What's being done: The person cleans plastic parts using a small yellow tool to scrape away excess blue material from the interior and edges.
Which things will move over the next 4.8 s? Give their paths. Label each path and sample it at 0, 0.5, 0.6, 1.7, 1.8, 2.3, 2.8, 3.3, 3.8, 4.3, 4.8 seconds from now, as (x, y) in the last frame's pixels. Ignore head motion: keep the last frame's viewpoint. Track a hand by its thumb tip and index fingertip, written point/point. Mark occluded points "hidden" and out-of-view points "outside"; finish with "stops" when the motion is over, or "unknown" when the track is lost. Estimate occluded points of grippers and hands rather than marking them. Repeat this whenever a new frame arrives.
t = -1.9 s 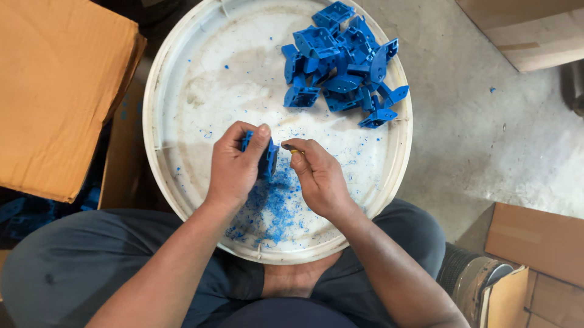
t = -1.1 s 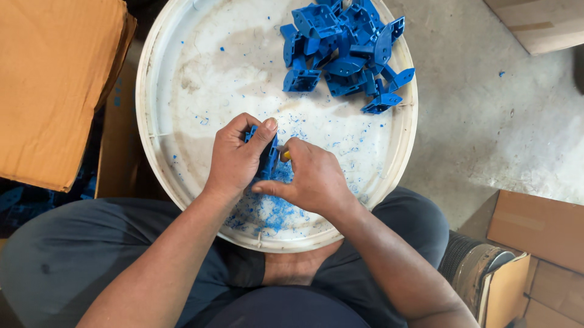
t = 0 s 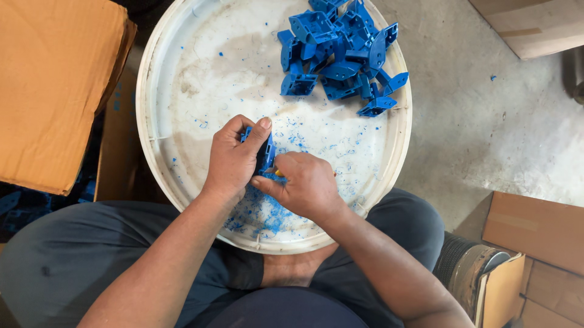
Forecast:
blue plastic part: (262, 151) (250, 155) (247, 150) (266, 138) (266, 140) (267, 139) (266, 152) (262, 153) (257, 147) stops
yellow utility knife: (279, 172) (274, 170) (272, 164) (285, 154) (285, 157) (285, 166) (282, 141) (275, 160) (288, 153) (281, 159) (277, 169)
left hand: (268, 122)/(263, 140) (256, 122)/(251, 140) (251, 122)/(248, 139) (241, 99)/(246, 116) (242, 103)/(246, 118) (242, 103)/(245, 119) (262, 113)/(257, 127) (263, 113)/(255, 126) (251, 111)/(243, 123) stops
right hand: (253, 185)/(279, 173) (251, 185)/(277, 172) (250, 186)/(279, 172) (261, 167)/(284, 170) (262, 166)/(283, 171) (262, 163)/(280, 173) (291, 140)/(293, 141) (278, 163)/(282, 164) (257, 179)/(279, 149) (256, 179)/(276, 158) (253, 182)/(282, 179)

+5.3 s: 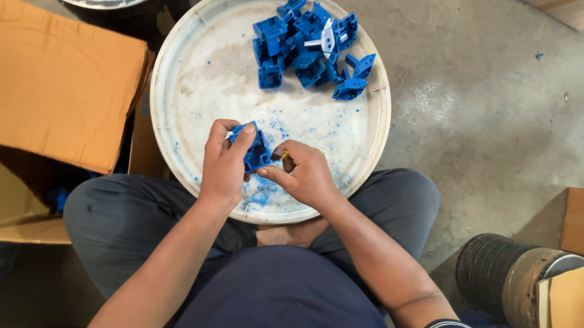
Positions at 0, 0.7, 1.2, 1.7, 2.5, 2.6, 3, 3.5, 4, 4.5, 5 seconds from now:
blue plastic part: (255, 150) (256, 152) (254, 151) (257, 141) (250, 136) (233, 130) (240, 133) (249, 139) (243, 139) (212, 138) (236, 128)
yellow utility knife: (285, 156) (275, 163) (272, 170) (284, 148) (315, 144) (289, 141) (269, 160) (261, 157) (263, 157) (246, 153) (266, 137)
left hand: (244, 128)/(242, 134) (239, 119)/(241, 136) (234, 119)/(239, 135) (253, 130)/(249, 134) (239, 116)/(239, 124) (229, 108)/(230, 111) (237, 111)/(232, 113) (246, 120)/(242, 119) (239, 120)/(233, 120) (210, 115)/(207, 111) (223, 123)/(224, 107)
right hand: (259, 174)/(276, 159) (251, 177)/(276, 164) (250, 176)/(280, 178) (269, 159)/(278, 150) (304, 136)/(295, 124) (291, 147)/(280, 140) (272, 169)/(257, 164) (264, 169)/(265, 162) (267, 169)/(263, 160) (257, 170)/(253, 160) (263, 151)/(265, 160)

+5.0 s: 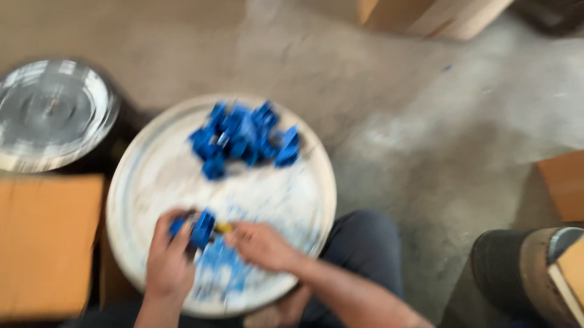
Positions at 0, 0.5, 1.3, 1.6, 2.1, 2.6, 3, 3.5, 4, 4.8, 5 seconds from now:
blue plastic part: (198, 230) (206, 235) (207, 234) (209, 235) (209, 236) (227, 233) (241, 236) (201, 239) (212, 255) stops
yellow utility knife: (224, 228) (226, 241) (224, 244) (226, 239) (227, 240) (255, 213) (276, 211) (236, 246) (231, 257) (226, 261) (225, 255)
left hand: (185, 230)/(183, 217) (199, 220)/(195, 225) (197, 221)/(194, 226) (198, 222)/(195, 228) (197, 224)/(195, 231) (220, 218)/(219, 218) (259, 244)/(237, 222) (224, 263)/(209, 230) (230, 278)/(226, 243) (232, 273)/(222, 247) (235, 265)/(219, 243)
right hand: (222, 242)/(230, 248) (231, 250)/(225, 245) (228, 253)/(225, 242) (227, 249)/(225, 236) (229, 250)/(227, 239) (248, 229)/(247, 220) (270, 220)/(267, 223) (246, 251)/(242, 245) (234, 265)/(236, 255) (233, 265)/(233, 253) (237, 259)/(231, 246)

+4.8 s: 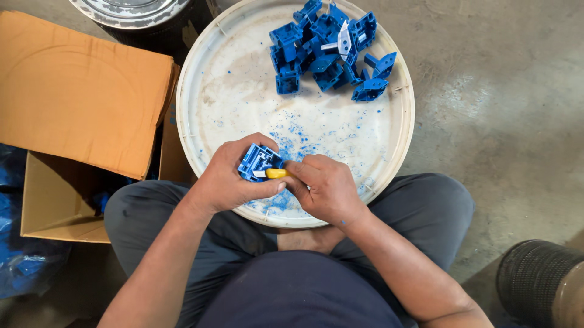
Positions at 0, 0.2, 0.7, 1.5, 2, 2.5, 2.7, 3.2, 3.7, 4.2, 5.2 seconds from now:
yellow utility knife: (276, 173) (277, 167) (278, 166) (281, 161) (286, 172) (285, 171) (285, 171) (284, 169) (289, 166) (286, 170) (282, 168)
left hand: (282, 188)/(278, 157) (288, 181)/(276, 151) (290, 182)/(276, 155) (293, 175)/(269, 146) (289, 188)/(273, 156) (289, 187)/(273, 155) (288, 187)/(273, 156) (289, 183)/(273, 154) (277, 176)/(270, 150) (277, 179)/(272, 153) (274, 180)/(271, 157)
right hand: (283, 180)/(287, 167) (289, 176)/(287, 160) (285, 177)/(286, 163) (289, 170)/(285, 163) (290, 178)/(290, 170) (288, 179)/(290, 169) (288, 179)/(290, 169) (289, 179)/(292, 166) (296, 167)/(292, 172) (291, 170)/(295, 174) (286, 173)/(285, 167)

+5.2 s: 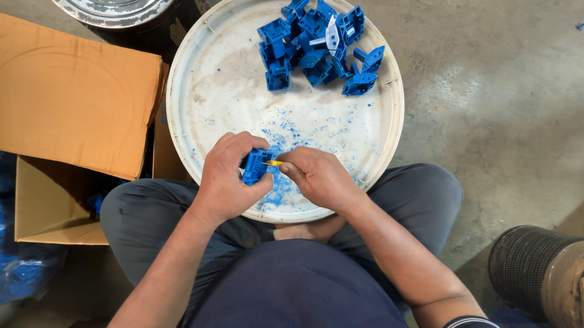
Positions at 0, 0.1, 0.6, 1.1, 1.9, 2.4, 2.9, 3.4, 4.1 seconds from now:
blue plastic part: (256, 166) (257, 163) (258, 160) (262, 161) (261, 159) (256, 154) (256, 158) stops
left hand: (268, 175)/(264, 151) (269, 173)/(262, 148) (286, 169)/(261, 141) (291, 170)/(265, 143) (288, 167)/(267, 146) (285, 164)/(262, 142) (286, 171)/(264, 143) stops
right hand: (280, 167)/(279, 162) (280, 168)/(277, 155) (288, 157)/(287, 168) (285, 157)/(289, 169) (282, 167)/(284, 166) (281, 164)/(282, 158) (284, 166)/(283, 156) (282, 168)/(281, 152) (283, 169)/(280, 151)

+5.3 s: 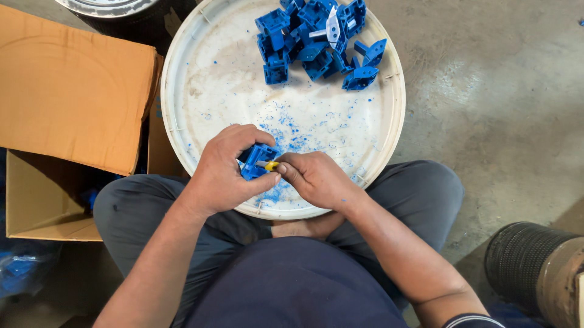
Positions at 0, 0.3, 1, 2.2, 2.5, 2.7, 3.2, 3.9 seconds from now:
right hand: (278, 167)/(276, 167) (277, 176)/(274, 161) (277, 170)/(274, 161) (276, 178)/(277, 159) (276, 171)/(278, 155) (279, 171)/(279, 163) stops

